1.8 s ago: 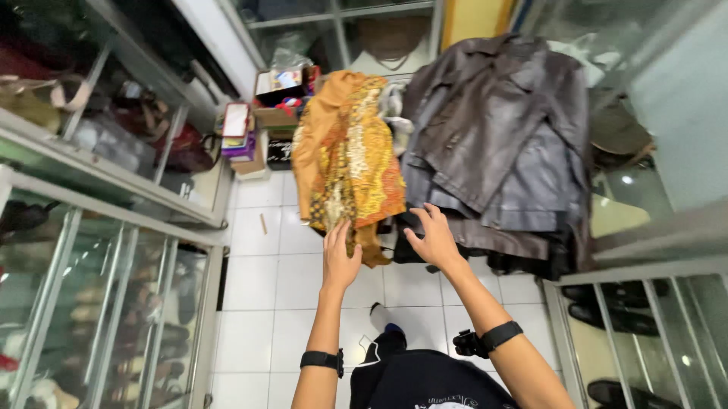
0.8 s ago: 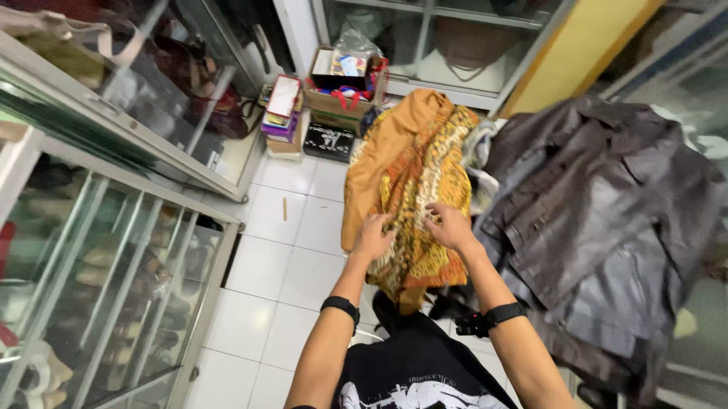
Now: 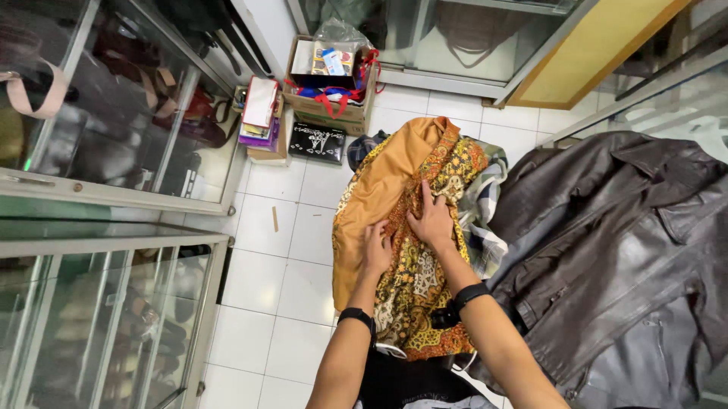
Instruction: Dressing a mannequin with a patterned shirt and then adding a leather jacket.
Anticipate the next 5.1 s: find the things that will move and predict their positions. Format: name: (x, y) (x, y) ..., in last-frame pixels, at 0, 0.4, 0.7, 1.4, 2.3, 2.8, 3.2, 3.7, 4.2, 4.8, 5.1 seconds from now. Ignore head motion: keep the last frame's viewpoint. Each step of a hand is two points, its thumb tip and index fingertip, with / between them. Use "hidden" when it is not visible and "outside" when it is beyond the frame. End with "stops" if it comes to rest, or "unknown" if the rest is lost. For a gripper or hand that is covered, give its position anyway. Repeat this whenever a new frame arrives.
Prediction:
yellow-orange batik patterned shirt: (404, 233) (414, 225) (412, 224) (433, 287) outside outside outside outside outside outside outside
left hand: (387, 238)/(386, 220) (392, 243)/(395, 229) (395, 259)/(393, 238) (398, 231)/(403, 183) outside outside outside outside outside outside outside
right hand: (406, 215)/(427, 181) (399, 188)/(433, 180) (414, 189)/(422, 189) (479, 261)/(471, 261) outside outside outside outside outside outside outside

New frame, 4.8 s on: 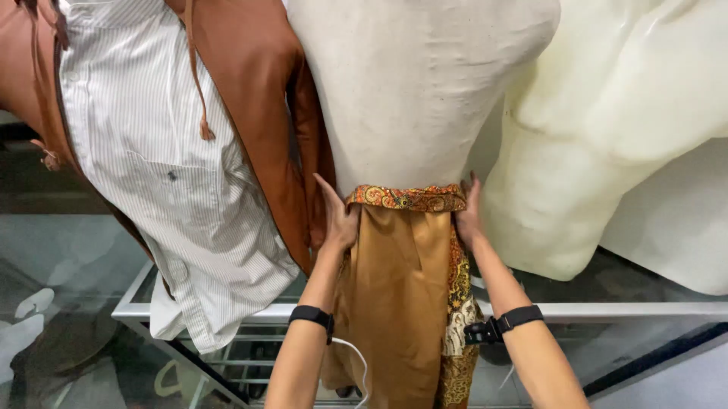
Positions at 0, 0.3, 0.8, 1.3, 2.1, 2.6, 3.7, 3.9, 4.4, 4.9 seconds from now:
yellow-orange batik patterned shirt: (404, 284) (407, 289) (393, 306) (396, 323) (366, 360) outside outside (272, 396) (301, 230) (288, 185)
beige fabric mannequin torso: (415, 91) (416, 99) (417, 117) (414, 138) (400, 140) stops
left hand: (361, 198)/(316, 172) (374, 207)/(337, 170) (371, 221)/(337, 181) (372, 236)/(338, 196) (306, 301)/(313, 287) (279, 386)/(245, 352) outside (215, 379)/(179, 338) (229, 105)/(226, 82) (216, 35)/(211, 45)
right hand: (458, 198)/(471, 169) (453, 196)/(464, 171) (456, 215)/(466, 191) (470, 234)/(481, 212) (442, 296)/(442, 293) (458, 347)/(449, 317) (330, 236)/(309, 231) (294, 124)/(269, 129) (334, 20)/(322, 25) outside/(290, 6)

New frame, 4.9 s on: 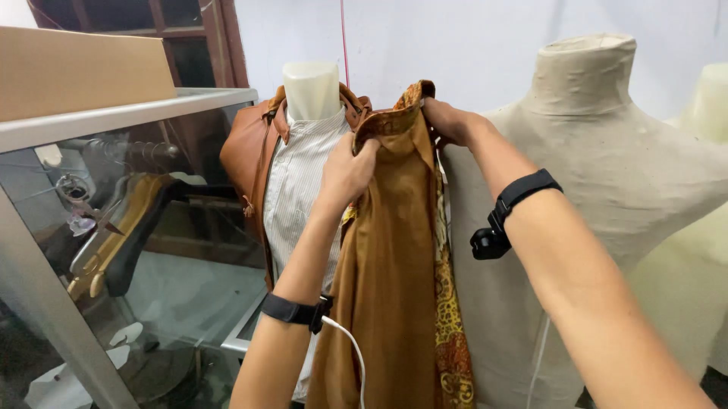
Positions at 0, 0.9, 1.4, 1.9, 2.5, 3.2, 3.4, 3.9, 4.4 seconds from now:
yellow-orange batik patterned shirt: (392, 250) (411, 250) (422, 220) (429, 201) (420, 203) (417, 231) (412, 223) (418, 215) (432, 208)
left hand: (374, 140)/(363, 146) (404, 165)/(390, 118) (421, 138)/(406, 117) (443, 112)/(438, 83) (431, 119)/(432, 111) (417, 141)/(417, 132) (426, 123)/(427, 116) (427, 142)/(433, 124) (432, 180)/(436, 154)
right hand: (420, 100)/(412, 124) (451, 79)/(462, 79) (496, 59)/(482, 57) (541, 8)/(542, 12) (607, 53)/(597, 50) (654, 101)/(635, 103) (676, 86)/(659, 79) (712, 131)/outside outside

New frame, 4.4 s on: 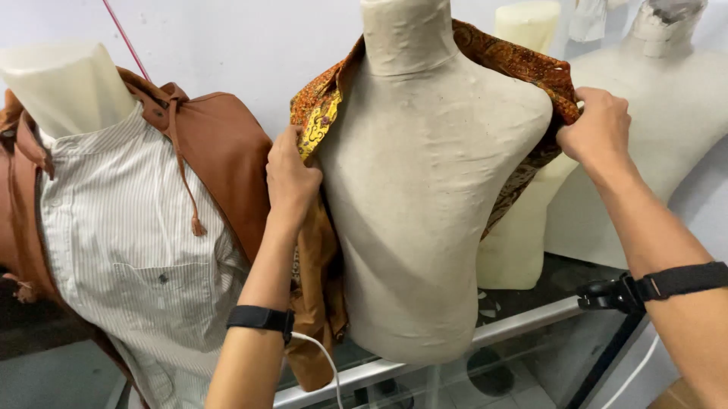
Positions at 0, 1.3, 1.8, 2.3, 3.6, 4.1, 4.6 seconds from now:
yellow-orange batik patterned shirt: (318, 193) (327, 216) (352, 215) (365, 237) (354, 230) (355, 242) (353, 261)
left hand: (308, 161)/(301, 130) (383, 276)/(337, 242) (495, 276)/(478, 225) (508, 253)/(486, 207) (484, 296)/(465, 259) outside/(547, 353) (483, 363)/(489, 341)
right hand: (564, 122)/(569, 101) (554, 206)/(564, 195) (575, 216)/(566, 190) (588, 223)/(611, 210) (649, 313)/(673, 305) (606, 359)/(601, 334) (497, 335)/(522, 300)

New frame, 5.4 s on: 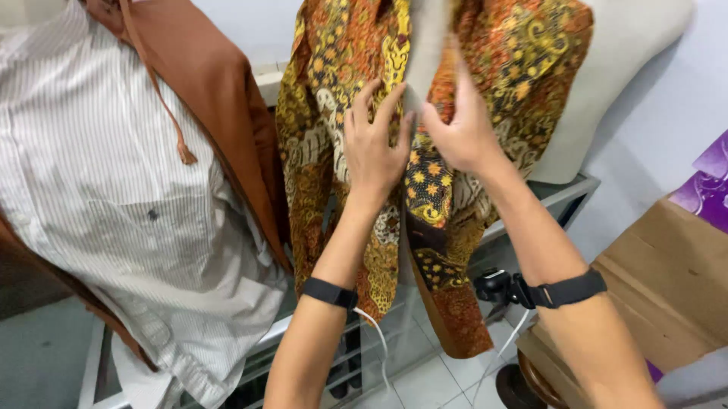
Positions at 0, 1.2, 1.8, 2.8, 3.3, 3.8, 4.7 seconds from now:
yellow-orange batik patterned shirt: (421, 142) (379, 154) (386, 184) (380, 209) (380, 216) (376, 210) (385, 195)
left hand: (401, 118)/(394, 95) (403, 213)/(380, 167) (404, 297)/(397, 286) (400, 294)/(397, 290) (403, 294)/(402, 286) (394, 294)/(397, 288) (403, 294)/(404, 286)
right hand: (425, 108)/(440, 47) (423, 219)/(454, 169) (421, 290)/(432, 287) (419, 300)/(420, 302) (417, 298)/(419, 298) (406, 297)/(411, 297) (411, 296)/(416, 295)

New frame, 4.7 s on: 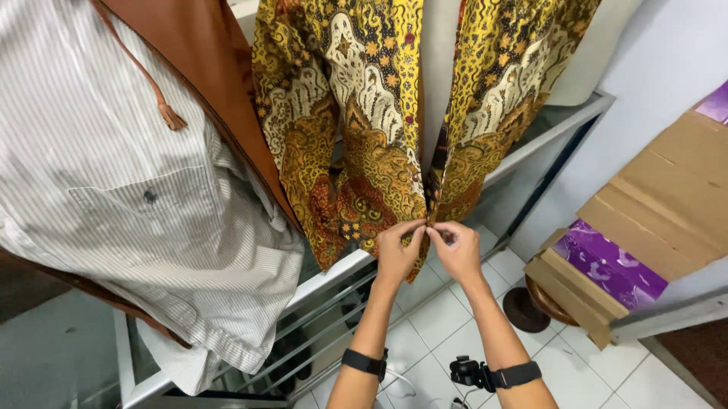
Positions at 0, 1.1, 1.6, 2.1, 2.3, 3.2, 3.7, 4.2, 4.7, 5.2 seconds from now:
yellow-orange batik patterned shirt: (392, 119) (393, 107) (384, 133) (389, 119) (391, 120) (392, 135) (396, 139) (396, 132) (405, 123) (406, 119)
left hand: (423, 228)/(422, 220) (431, 226)/(428, 223) (419, 226)/(412, 223) (429, 230)/(426, 213) (429, 230)/(424, 214) (421, 230)/(408, 218) (422, 239)/(420, 217) (428, 194)/(421, 181) (439, 194)/(430, 178) (431, 196)/(430, 188)
right hand: (429, 229)/(434, 227) (435, 231)/(432, 230) (428, 231)/(427, 230) (431, 221)/(428, 221) (430, 221)/(427, 225) (428, 228)/(426, 223) (429, 238)/(426, 234) (437, 194)/(439, 179) (439, 197)/(438, 186) (441, 200)/(447, 195)

